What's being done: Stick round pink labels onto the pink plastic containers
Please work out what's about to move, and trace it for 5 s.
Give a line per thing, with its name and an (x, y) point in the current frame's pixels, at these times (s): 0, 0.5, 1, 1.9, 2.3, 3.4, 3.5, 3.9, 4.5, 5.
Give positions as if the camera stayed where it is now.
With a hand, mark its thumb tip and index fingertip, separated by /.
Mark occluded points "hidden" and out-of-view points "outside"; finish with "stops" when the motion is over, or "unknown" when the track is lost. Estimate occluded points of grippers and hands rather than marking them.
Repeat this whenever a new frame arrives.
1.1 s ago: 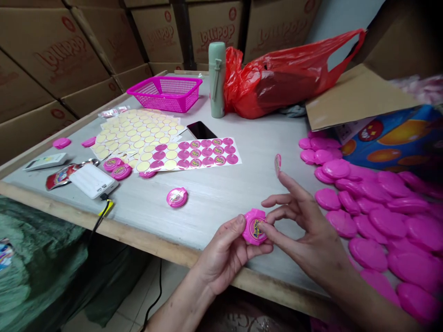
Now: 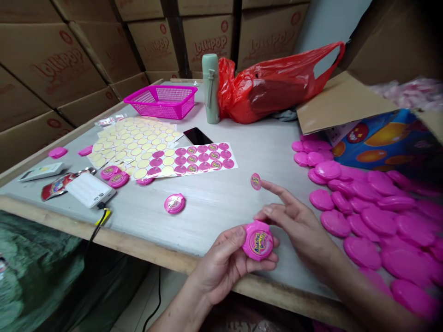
round pink plastic container: (258, 241) (252, 231) (259, 234) (244, 224) (239, 230) (145, 203) stops
round pink logo label: (260, 243) (253, 231) (263, 235) (244, 224) (241, 231) (144, 202) stops
round pink logo label: (255, 182) (254, 179) (267, 163) (290, 159) (322, 206) (273, 167) (273, 167) (267, 167) (264, 188) (278, 189)
round pink plastic container: hidden hidden hidden (332, 268) (335, 264) (245, 225) (244, 220) (249, 223) (239, 225) (244, 230)
left hand: (246, 224)/(267, 228) (241, 220)/(260, 223) (248, 227)/(262, 220) (226, 214)/(240, 203) (251, 229)/(241, 210) (240, 221)/(253, 209) (234, 215)/(242, 201) (250, 224)/(245, 214) (238, 227)/(245, 213) (262, 244)/(246, 210)
right hand: (263, 206)/(259, 183) (256, 266)/(255, 182) (253, 244)/(265, 170) (287, 215)/(293, 168) (323, 260)/(323, 217) (249, 248)/(272, 182) (251, 237)/(271, 179) (261, 219)/(270, 171) (272, 209)/(273, 193) (285, 199)/(291, 194)

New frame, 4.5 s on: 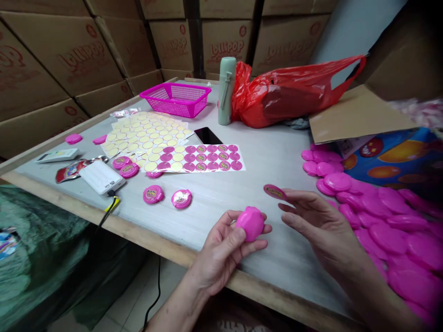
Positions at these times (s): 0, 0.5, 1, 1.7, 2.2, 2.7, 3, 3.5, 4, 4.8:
round pink logo label: (275, 192) (289, 194) (267, 223) (270, 227) (263, 229) (263, 229) (263, 229) (264, 229) (260, 227) (253, 221)
round pink plastic container: (250, 224) (253, 230) (253, 220) (258, 223) (260, 226) (261, 225) (262, 226) (264, 225) (262, 224) (255, 216)
left hand: (246, 227)/(254, 214) (268, 246)/(254, 211) (244, 215)/(252, 208) (245, 215)/(254, 210) (249, 216)/(260, 214) (250, 217)/(261, 213) (253, 217)/(260, 212) (255, 219)/(262, 213) (249, 217)/(259, 214) (242, 213)/(251, 207)
right hand: (281, 212)/(283, 198) (295, 204)/(301, 200) (272, 226)/(272, 215) (275, 224)/(275, 208) (267, 226)/(271, 209) (268, 222)/(271, 209) (269, 224)/(271, 210) (272, 224)/(270, 211) (270, 217)/(281, 190) (266, 226)/(265, 207)

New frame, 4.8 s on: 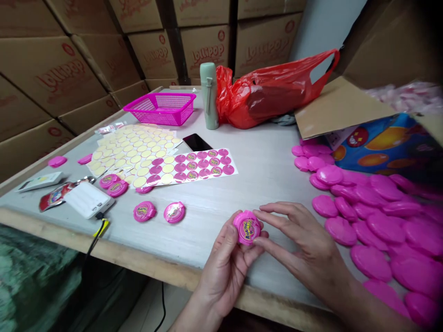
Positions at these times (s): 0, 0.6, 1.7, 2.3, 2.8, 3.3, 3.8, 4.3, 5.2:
round pink logo label: (248, 230) (252, 234) (253, 240) (251, 239) (246, 235) (244, 235) (242, 237) (245, 237) (252, 257)
round pink plastic container: (247, 227) (249, 230) (252, 238) (250, 235) (245, 230) (244, 229) (244, 228) (242, 227) (233, 223)
left hand: (235, 223)/(245, 214) (242, 226)/(244, 214) (241, 230)/(247, 220) (240, 227)/(245, 217) (237, 225)/(239, 214) (234, 223)/(239, 214) (232, 221)/(239, 213) (229, 221)/(237, 213) (221, 218)/(228, 208)
right hand: (261, 234)/(257, 216) (260, 227)/(258, 228) (262, 237)/(259, 220) (261, 237)/(256, 239) (258, 236)/(253, 243) (255, 239)/(249, 247) (256, 242)/(250, 249) (259, 244)/(256, 243) (263, 248)/(254, 253)

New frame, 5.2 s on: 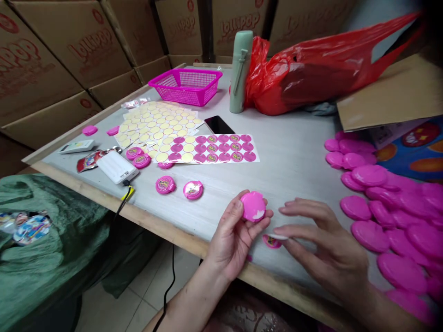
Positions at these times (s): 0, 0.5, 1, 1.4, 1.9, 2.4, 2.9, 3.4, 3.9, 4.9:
round pink logo label: (273, 241) (279, 220) (275, 223) stops
round pink plastic container: (253, 207) (261, 211) (270, 217) (270, 217) (270, 217) (268, 218) (268, 219) (267, 219) (269, 221) (270, 223)
left hand: (242, 200)/(248, 192) (250, 205)/(256, 197) (260, 211)/(265, 199) (261, 210)/(266, 200) (262, 212)/(268, 202) (264, 212)/(265, 206) (260, 209)/(266, 207) (275, 220)/(269, 210) (270, 218)/(266, 210) (267, 216)/(269, 211)
right hand: (285, 235)/(277, 237) (277, 218)/(281, 221) (278, 219)/(277, 223) (276, 217)/(276, 223) (275, 215)/(276, 223) (272, 216)/(273, 224) (274, 218)/(275, 226) (274, 218)/(273, 226) (277, 220)/(278, 225) (271, 223)/(269, 207)

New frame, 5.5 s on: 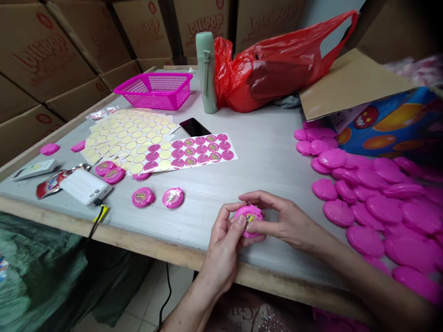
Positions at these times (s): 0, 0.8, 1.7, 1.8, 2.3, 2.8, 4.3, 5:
round pink logo label: (250, 220) (248, 219) (240, 215) (237, 214) (236, 215) (238, 217) (245, 218) (248, 215)
round pink plastic container: (248, 221) (248, 219) (240, 216) (238, 215) (237, 216) (237, 215) (245, 217) (247, 216)
left hand: (247, 214)/(249, 208) (241, 212)/(249, 197) (231, 210)/(238, 195) (231, 210)/(236, 197) (227, 210)/(233, 195) (226, 210)/(233, 195) (258, 224)/(239, 192) (240, 213)/(239, 192)
right hand: (246, 224)/(240, 202) (250, 245)/(239, 191) (242, 228)/(233, 222) (240, 229)/(230, 231) (242, 228)/(232, 227) (245, 218)/(245, 205) (254, 211)/(254, 217) (257, 200)/(254, 202)

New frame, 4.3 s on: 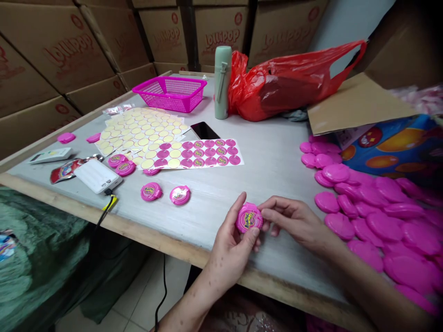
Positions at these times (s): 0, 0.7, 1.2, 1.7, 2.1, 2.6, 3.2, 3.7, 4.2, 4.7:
round pink logo label: (249, 220) (252, 217) (244, 215) (248, 219) (216, 205) (184, 192) (154, 178) stops
round pink plastic container: (249, 219) (252, 218) (244, 216) (248, 221) (163, 180) (159, 180) (154, 180) stops
sheet of round pink labels: (195, 154) (195, 154) (195, 154) (195, 154) (195, 154) (195, 154) (195, 154) (216, 159) (255, 235) (254, 250)
round pink plastic container: hidden hidden hidden hidden hidden (316, 149) (262, 206) stops
left hand: (262, 226)/(245, 195) (246, 214)/(244, 195) (239, 212)/(241, 199) (239, 212)/(244, 202) (160, 172)/(164, 172) (189, 193)/(184, 175) (217, 214)/(221, 194) (220, 209)/(222, 189) (248, 223)/(256, 206) (236, 226)/(245, 227)
right hand: (259, 213)/(258, 219) (263, 203)/(258, 206) (256, 230)/(243, 219) (261, 248)/(253, 248) (308, 191)/(300, 186) (298, 151)/(297, 144) (241, 162)/(236, 157) (237, 140)/(238, 147) (284, 207)/(279, 181) (272, 216)/(271, 199)

